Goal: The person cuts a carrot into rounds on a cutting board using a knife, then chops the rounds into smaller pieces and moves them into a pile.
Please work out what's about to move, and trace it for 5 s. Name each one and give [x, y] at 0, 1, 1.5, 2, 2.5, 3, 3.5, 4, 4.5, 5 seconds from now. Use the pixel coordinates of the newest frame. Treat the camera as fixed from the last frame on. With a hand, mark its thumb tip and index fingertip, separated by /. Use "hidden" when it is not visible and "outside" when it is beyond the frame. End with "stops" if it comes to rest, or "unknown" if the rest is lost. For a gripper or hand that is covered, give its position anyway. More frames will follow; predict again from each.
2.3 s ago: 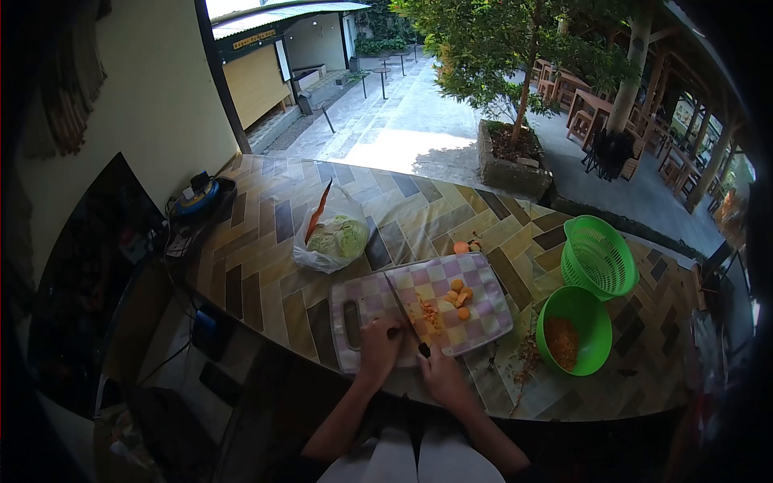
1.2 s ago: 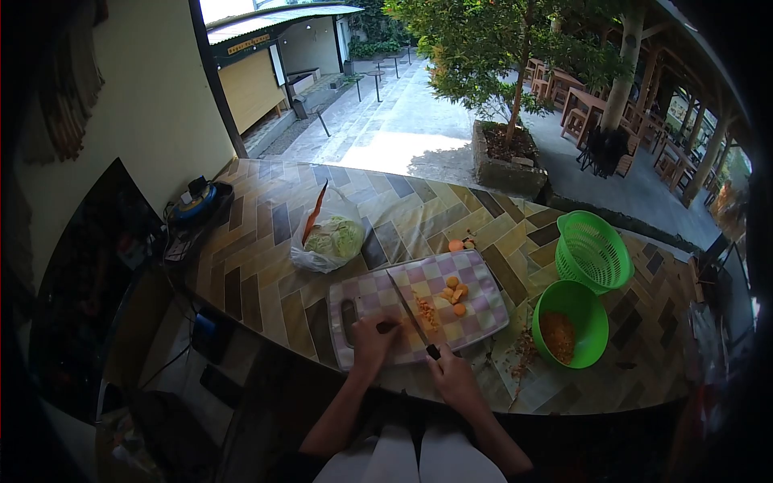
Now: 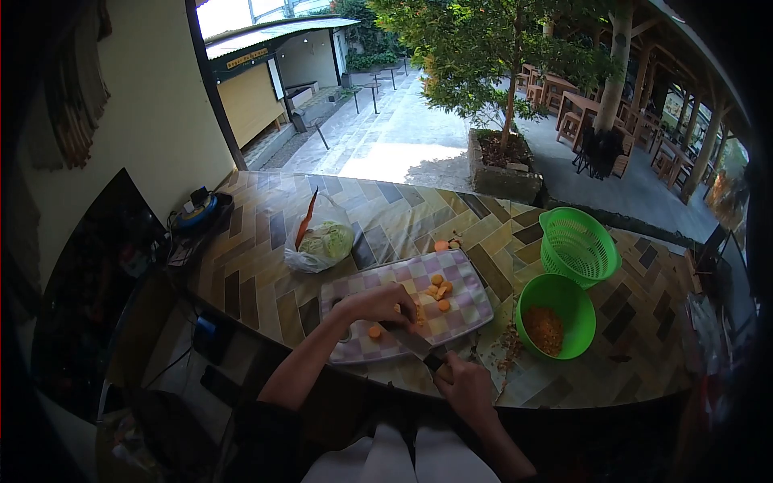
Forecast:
kitchen knife: [413, 342] [418, 337] [429, 333] [431, 333] [423, 333] [416, 336] [431, 340] [439, 335] [427, 342] [428, 345]
bunch of carrot strips: [408, 321] [406, 313] [396, 311] [398, 317] [391, 319] stops
left hand: [408, 327]/[413, 324] [405, 309]/[412, 302] [384, 314]/[390, 308] [385, 316]/[398, 311] [389, 321]/[390, 316] [375, 320]/[376, 313] [412, 305]/[410, 300] [401, 292]/[400, 285] [372, 317]/[376, 312] [380, 312]/[383, 307]
right hand: [435, 376]/[445, 364] [442, 373]/[452, 362] [444, 369]/[457, 365] [446, 370]/[458, 366] [440, 372]/[452, 365] [438, 374]/[450, 364] [449, 377]/[461, 367] [449, 373]/[460, 370] [444, 376]/[454, 373] [446, 384]/[456, 380]

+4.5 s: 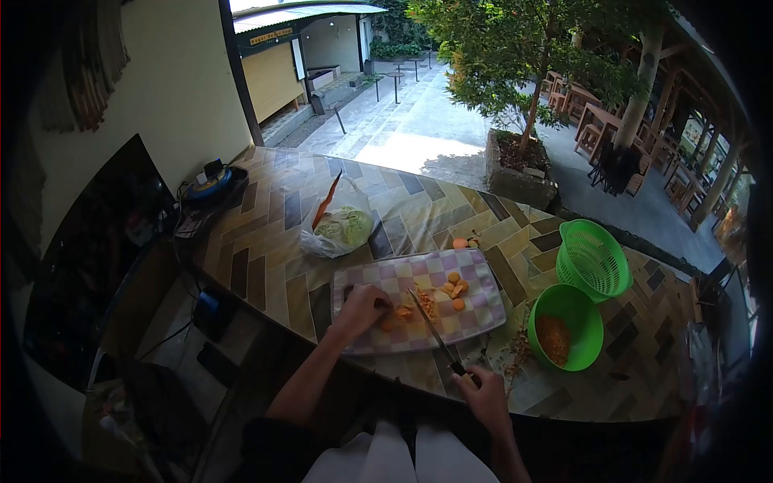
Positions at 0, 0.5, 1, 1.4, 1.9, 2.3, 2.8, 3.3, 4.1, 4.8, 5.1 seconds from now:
left hand: [386, 309]/[390, 305] [395, 305]/[398, 300] [394, 304]/[396, 299] [399, 302]/[401, 297] [402, 304]/[404, 298] [404, 306]/[408, 299] [403, 317]/[407, 309] [408, 308]/[410, 303] [391, 313]/[397, 305] stops

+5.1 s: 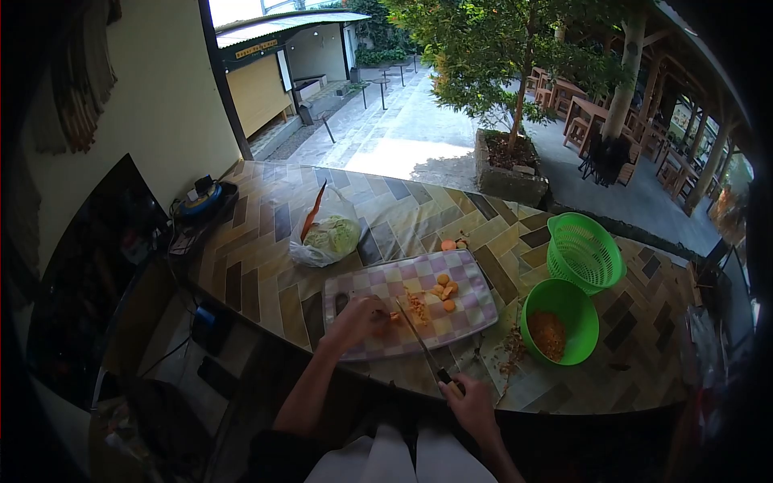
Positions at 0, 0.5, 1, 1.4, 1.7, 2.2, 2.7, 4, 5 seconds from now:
kitchen knife: [426, 348] [422, 347] [418, 347] [415, 342] [413, 344] [413, 335] [410, 337] [408, 329] [400, 330]
right hand: [440, 385]/[450, 384] [435, 381]/[446, 382] [433, 380]/[443, 382] [432, 379]/[442, 381] [430, 379]/[440, 382] [427, 364]/[438, 369] [425, 369]/[436, 372] [420, 359]/[431, 363] [416, 361]/[425, 364]

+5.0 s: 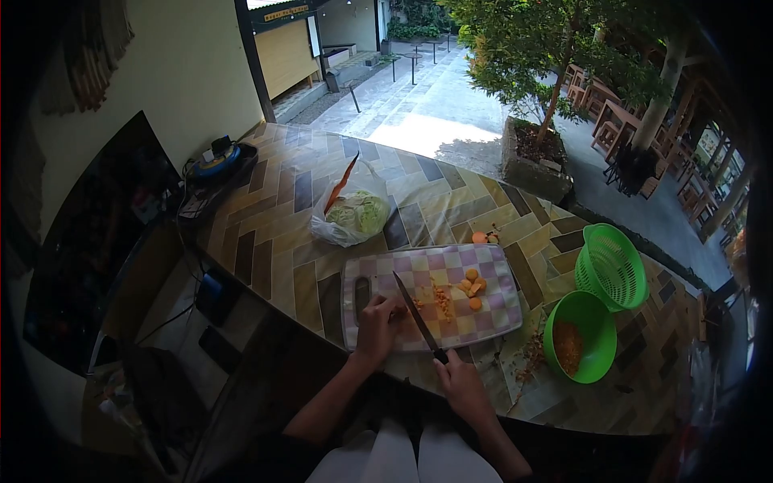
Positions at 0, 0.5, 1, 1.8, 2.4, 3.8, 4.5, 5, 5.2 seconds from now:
kitchen knife: [424, 326] [420, 330] [452, 317] [454, 322] [452, 324] [466, 344] [443, 329] [441, 314] [426, 318]
bunch of carrot strips: [409, 309] [414, 307] [433, 300] [427, 302] [431, 302] [443, 296] hidden hidden hidden
carrot round: hidden hidden hidden hidden hidden hidden [397, 329] [410, 313] [412, 314]
left hand: [401, 317]/[403, 309] [399, 316]/[402, 308] [432, 302]/[434, 294] [424, 302]/[428, 294] [428, 303]/[427, 295] [443, 287]/[431, 279] [395, 335]/[398, 319] [411, 317]/[411, 308] [413, 317]/[412, 308]
right hand: [437, 362]/[445, 364] [430, 361]/[442, 362] [459, 354]/[464, 361] [461, 359]/[468, 360] [460, 365]/[466, 374] [482, 391]/[495, 387] [462, 361]/[468, 367] [439, 356]/[448, 346] [431, 357]/[442, 353]

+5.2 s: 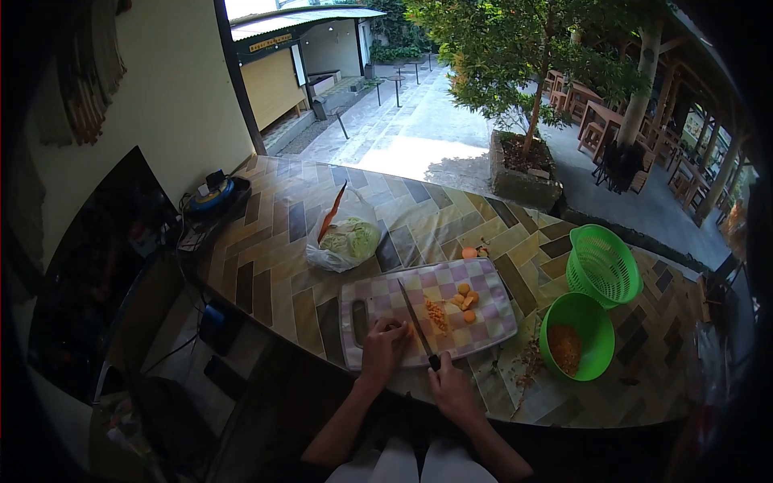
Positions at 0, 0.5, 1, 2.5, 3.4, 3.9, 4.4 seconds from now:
right hand: [430, 370]/[440, 365] [425, 374]/[435, 369] [426, 371]/[435, 367] [423, 371]/[432, 366] [420, 367]/[430, 362] [420, 365]/[430, 361] [415, 360]/[425, 354]

